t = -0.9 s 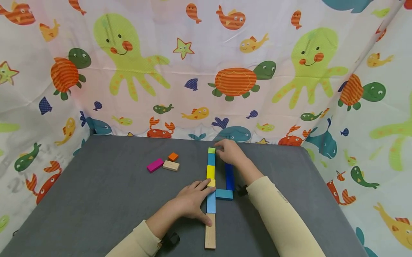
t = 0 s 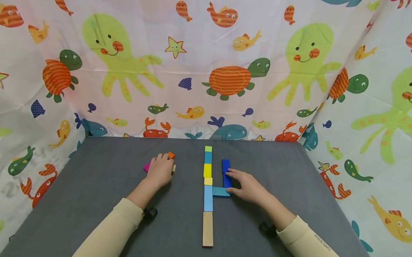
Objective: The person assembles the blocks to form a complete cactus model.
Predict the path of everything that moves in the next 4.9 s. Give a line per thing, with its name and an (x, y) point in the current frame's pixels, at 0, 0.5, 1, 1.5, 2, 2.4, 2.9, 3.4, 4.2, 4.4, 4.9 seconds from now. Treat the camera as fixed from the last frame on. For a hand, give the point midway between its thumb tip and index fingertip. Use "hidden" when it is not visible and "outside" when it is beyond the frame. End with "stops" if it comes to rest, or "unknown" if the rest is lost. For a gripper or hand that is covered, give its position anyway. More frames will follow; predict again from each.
short plain wooden block: (169, 167) (191, 176) (197, 179) stops
magenta rectangular block: (149, 166) (149, 166) (149, 166) (149, 166) (152, 166) (154, 169) (177, 164) (189, 166) stops
left hand: (175, 169) (197, 177) (203, 179) (184, 165) (156, 164) (159, 168) (181, 162) (192, 165) (189, 160) (181, 156) (173, 157)

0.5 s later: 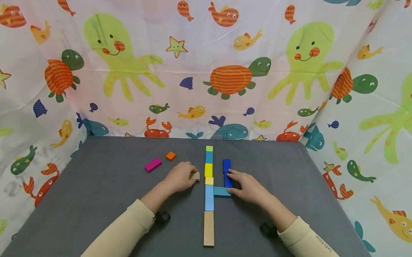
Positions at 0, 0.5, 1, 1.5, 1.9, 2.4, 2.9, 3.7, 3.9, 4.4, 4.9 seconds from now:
magenta rectangular block: (153, 165) (153, 165) (153, 165) (153, 166) (155, 168) (178, 163) (191, 166) stops
small orange block: (171, 156) (171, 156) (171, 156) (171, 156) (171, 156) (171, 156) (171, 156) (171, 156) (171, 156) (171, 157) (184, 153)
left hand: (198, 176) (204, 179) (185, 164) (157, 163) (160, 168) (182, 162) (194, 164) (190, 160) (182, 156) (174, 157) (188, 152)

